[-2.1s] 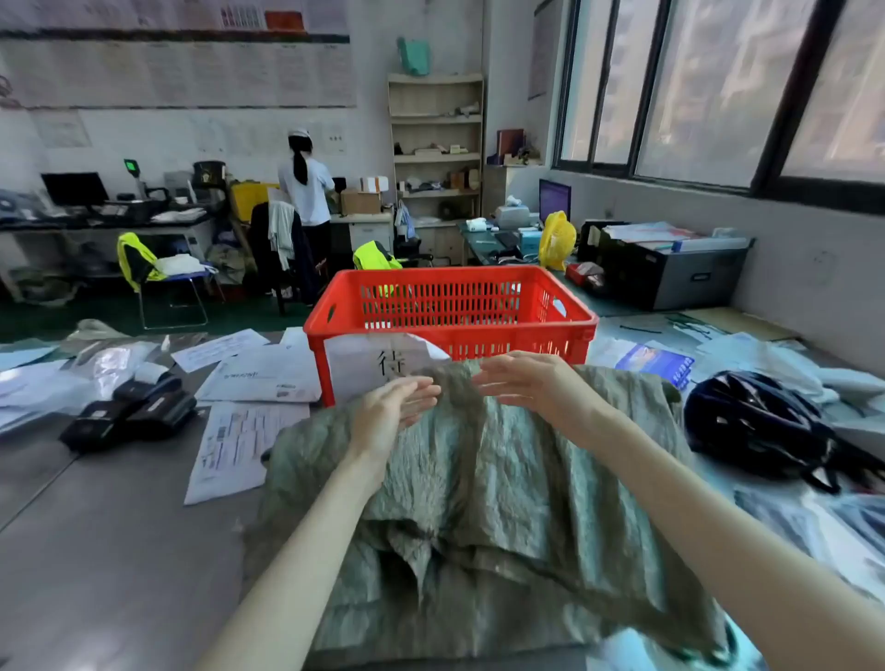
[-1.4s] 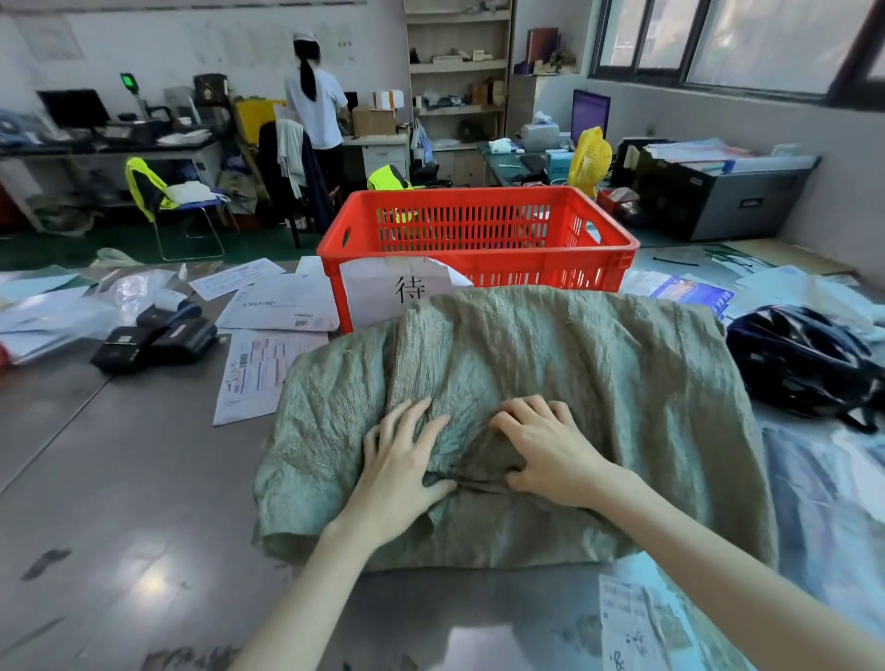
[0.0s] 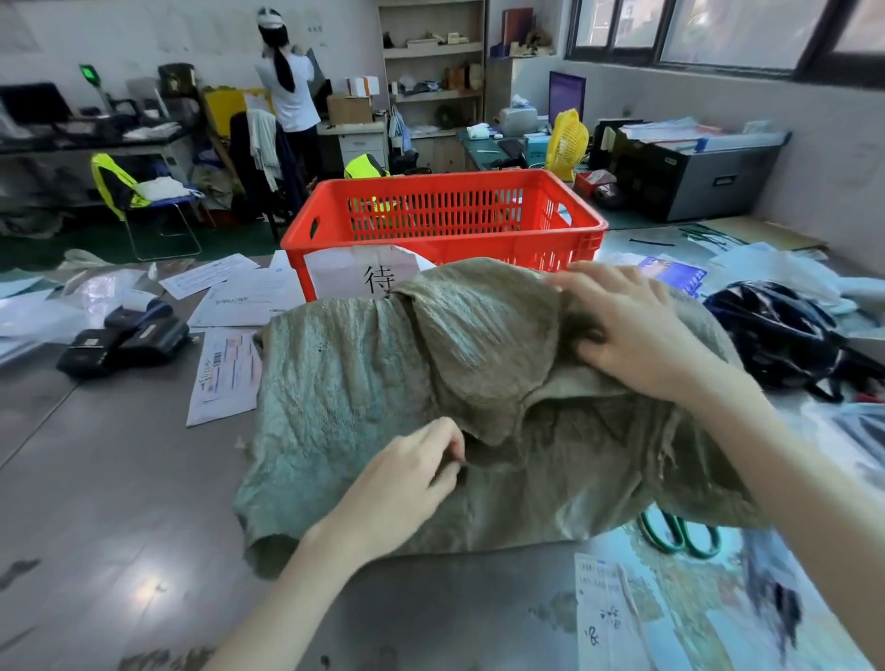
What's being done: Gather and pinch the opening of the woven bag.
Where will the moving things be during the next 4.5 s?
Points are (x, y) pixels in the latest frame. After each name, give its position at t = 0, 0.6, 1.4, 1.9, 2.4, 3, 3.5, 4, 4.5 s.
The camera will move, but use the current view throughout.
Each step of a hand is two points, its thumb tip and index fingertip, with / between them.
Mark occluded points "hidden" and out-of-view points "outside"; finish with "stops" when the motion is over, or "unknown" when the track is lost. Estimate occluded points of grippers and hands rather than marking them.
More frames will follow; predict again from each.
green woven bag: (491, 415) (489, 421) (500, 422) (498, 418) (498, 416) (521, 432) (509, 450) (516, 464) (509, 459)
left hand: (463, 459)/(462, 459) (419, 502)/(419, 458) (338, 485)/(323, 445) (370, 449)/(358, 401) (286, 376)/(341, 372) (431, 457)/(475, 455) (454, 475)/(454, 457) (453, 433)/(488, 423) (472, 443)/(489, 440)
right hand: (580, 348)/(546, 281) (483, 369)/(488, 363) (563, 313)/(547, 297) (417, 482)/(397, 408) (517, 471)/(470, 503) (487, 479)/(494, 442) (517, 474)/(503, 448) (521, 534)/(527, 527) (472, 557)/(488, 554)

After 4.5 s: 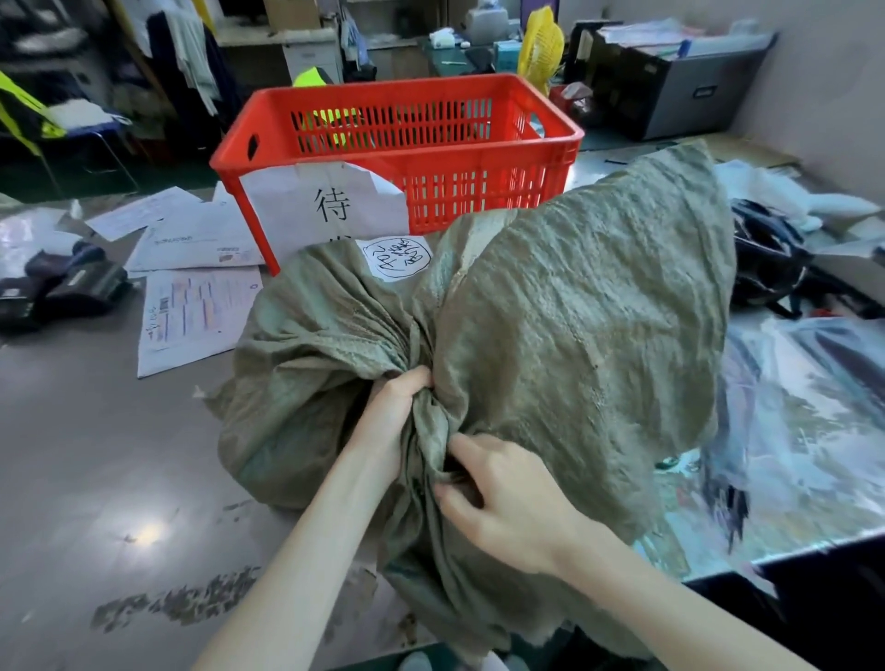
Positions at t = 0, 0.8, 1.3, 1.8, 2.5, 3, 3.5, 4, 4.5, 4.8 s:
green woven bag: (477, 387) (460, 396) (460, 397) (459, 395) (457, 401) (448, 405) (449, 399) (435, 407) (424, 397) (429, 401)
left hand: (440, 375)/(458, 371) (444, 357)/(482, 363) (478, 377)/(485, 377) (468, 379)/(472, 380) (484, 372)/(489, 373) (496, 355)/(500, 369) (481, 379)/(492, 382) unknown
right hand: (441, 487)/(458, 482) (486, 400)/(473, 359) (480, 420)/(462, 381) (496, 423)/(477, 385) (507, 406)/(506, 387) (454, 436)/(451, 430) (551, 394)/(540, 400) (498, 425)/(504, 312) (496, 383)/(503, 331) (505, 386)/(490, 334)

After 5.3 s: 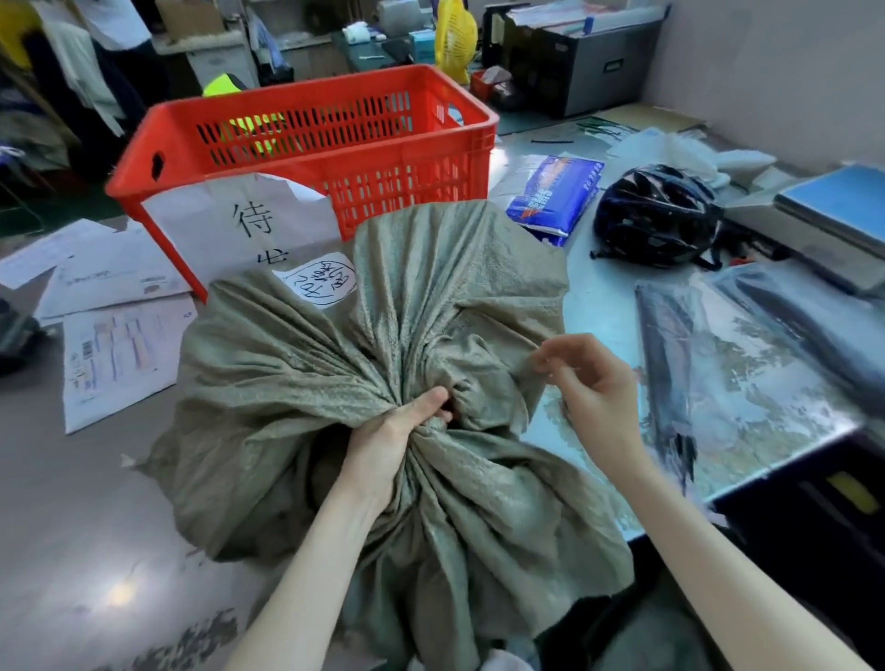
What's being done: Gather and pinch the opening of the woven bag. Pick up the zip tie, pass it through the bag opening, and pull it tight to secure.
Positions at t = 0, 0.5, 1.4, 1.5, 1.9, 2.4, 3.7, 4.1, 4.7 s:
green woven bag: (394, 415) (388, 420) (384, 423) (386, 422) (387, 420) (390, 420) (379, 421) stops
black zip tie: hidden hidden (686, 472) (682, 468) (667, 433) (575, 418) (567, 413) (564, 409) (447, 403)
left hand: (451, 393)/(448, 409) (444, 385)/(443, 402) (439, 392)/(440, 398) (446, 396)/(440, 407) (440, 405)/(431, 424) (436, 416)/(433, 427) (285, 442)/(327, 417) (350, 469)/(350, 442) (335, 445)/(379, 433)
right hand: (557, 366)/(543, 355) (694, 455)/(698, 451) (661, 437)/(645, 432) (659, 432)/(637, 429) (623, 398)/(625, 388) (510, 388)/(495, 374) (461, 412)/(464, 426) (477, 410)/(471, 417) (469, 424)/(463, 433)

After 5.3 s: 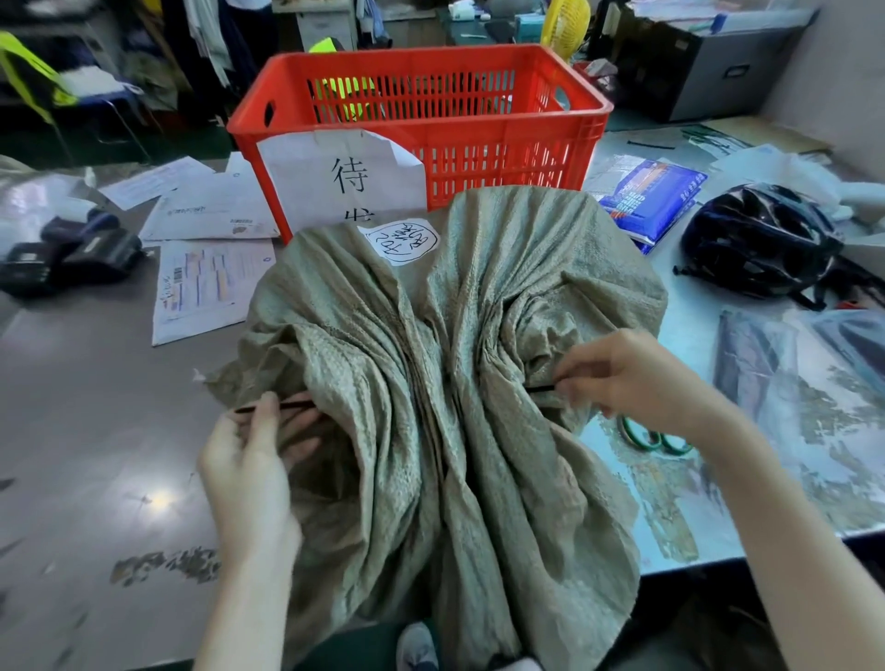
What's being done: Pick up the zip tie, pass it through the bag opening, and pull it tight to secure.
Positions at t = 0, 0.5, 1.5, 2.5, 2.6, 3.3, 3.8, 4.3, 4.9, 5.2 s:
green woven bag: (442, 394) (442, 394) (446, 367) (449, 335) (448, 336) (449, 337) (446, 335) (447, 337) (450, 341) (445, 344)
black zip tie: (415, 397) (405, 364) (449, 300) (458, 266) (456, 267) (455, 265) (461, 269) (468, 265) (483, 241) (490, 235)
left hand: (266, 397)/(282, 394) (287, 347)/(294, 338) (417, 256)/(404, 282) (444, 254)/(442, 283) (442, 254)/(442, 284) (442, 253)/(445, 283) (450, 257)/(444, 292) (466, 267)/(454, 295) (459, 272)/(464, 286) (446, 290)/(449, 291)
right hand: (560, 388)/(554, 393) (539, 363)/(528, 359) (477, 216)/(477, 229) (476, 246)/(474, 243) (475, 248)/(473, 245) (464, 261)/(460, 261) (471, 237)/(470, 228) (471, 241)/(474, 245) (529, 185)/(528, 188) (557, 202)/(570, 173)

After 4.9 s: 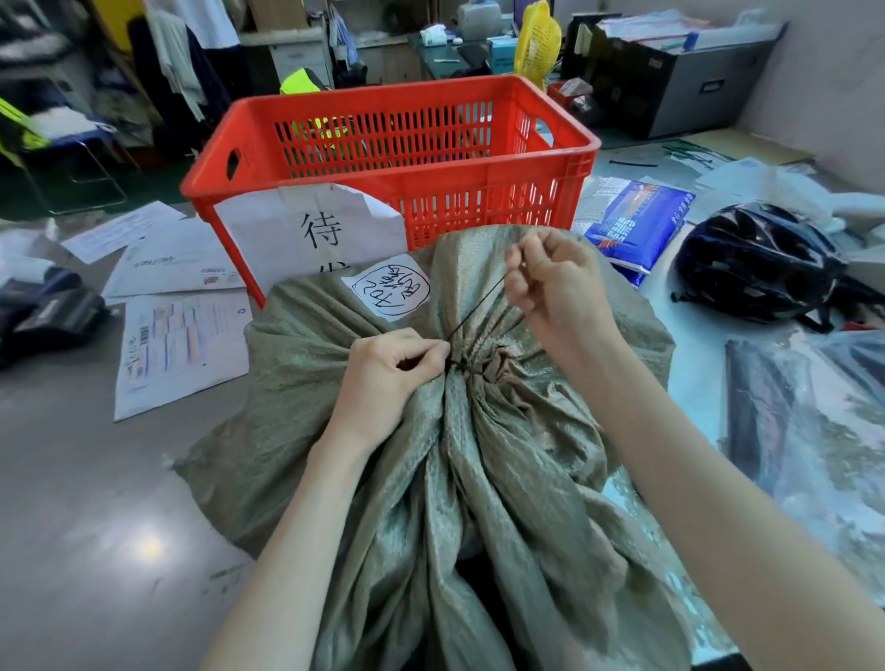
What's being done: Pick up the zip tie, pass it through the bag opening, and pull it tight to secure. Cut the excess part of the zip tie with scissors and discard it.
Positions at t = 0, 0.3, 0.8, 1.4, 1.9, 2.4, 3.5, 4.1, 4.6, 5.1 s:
green woven bag: (442, 422) (436, 423) (433, 433) (431, 440) (428, 443) (427, 448) (424, 450) (435, 458) (424, 464) (428, 468)
black zip tie: (473, 311) (480, 304) (499, 300) (398, 293) (374, 296) (376, 296) (369, 291) (327, 328) (237, 332) (280, 312)
green-handled scissors: (670, 458) (670, 458) (670, 458) (670, 458) (670, 458) (664, 455) (737, 349) (566, 333) (448, 462) (456, 494)
left hand: (448, 347)/(455, 362) (434, 366)/(438, 370) (434, 379)/(437, 382) (431, 374)/(442, 376) (419, 382)/(432, 387) (420, 385)/(430, 390) (417, 387)/(431, 394) (369, 343)/(390, 355) (316, 344)/(347, 355) (332, 324)/(362, 334)
right hand: (521, 245)/(520, 253) (553, 260)/(567, 233) (582, 224)/(592, 213) (614, 284)/(612, 270) (727, 384)/(729, 371) (678, 475)/(692, 460) (716, 388)/(723, 350) (546, 430)/(519, 330) (471, 419)/(417, 440) (515, 417)/(390, 485)

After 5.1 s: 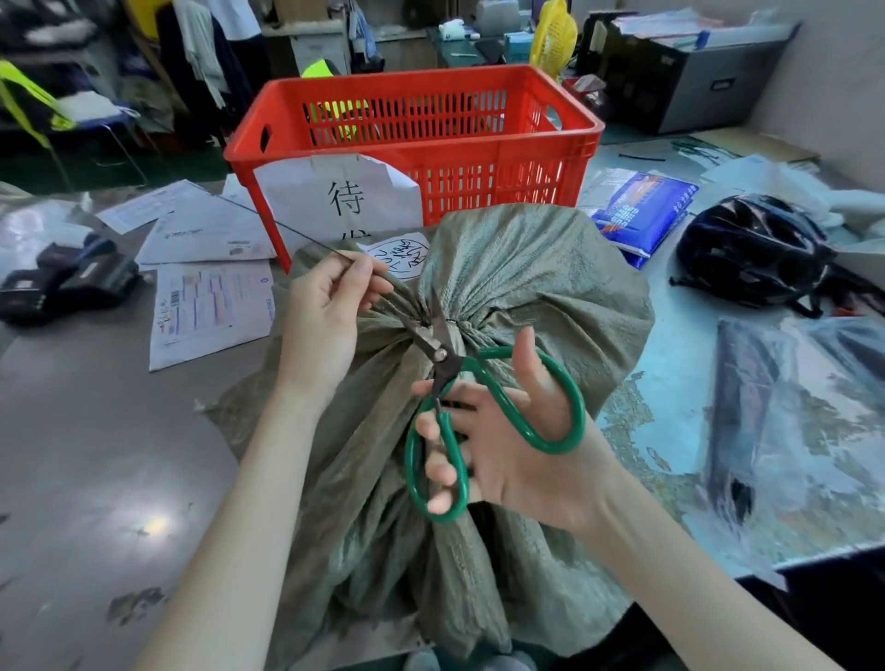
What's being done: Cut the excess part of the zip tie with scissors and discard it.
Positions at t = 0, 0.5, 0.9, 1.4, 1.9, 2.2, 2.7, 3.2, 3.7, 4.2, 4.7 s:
black zip tie: (321, 245) (291, 248) (293, 249) (276, 249) (425, 249) (543, 341) (575, 393) (570, 409) (562, 401) (455, 398) (207, 594)
green-handled scissors: (463, 385) (434, 353) (434, 352) (442, 361) (589, 317) (680, 343) (670, 428) (657, 436) stops
left hand: (363, 260)/(387, 269) (348, 264)/(383, 275) (348, 263)/(383, 273) (326, 265)/(360, 277) (451, 289)/(471, 327) (548, 348)/(532, 407) (572, 419)/(579, 435) (573, 430)/(576, 438) (553, 445)/(559, 458) (381, 495)/(392, 492) outside
right hand: (513, 327)/(408, 387) (481, 300)/(391, 350) (481, 302)/(395, 351) (443, 327)/(407, 360) (563, 319)/(554, 309) (648, 344)/(664, 344) (670, 452)/(685, 429) (650, 403)/(647, 395) (596, 340)/(584, 367) (496, 337)/(489, 361) (252, 518)/(257, 532)

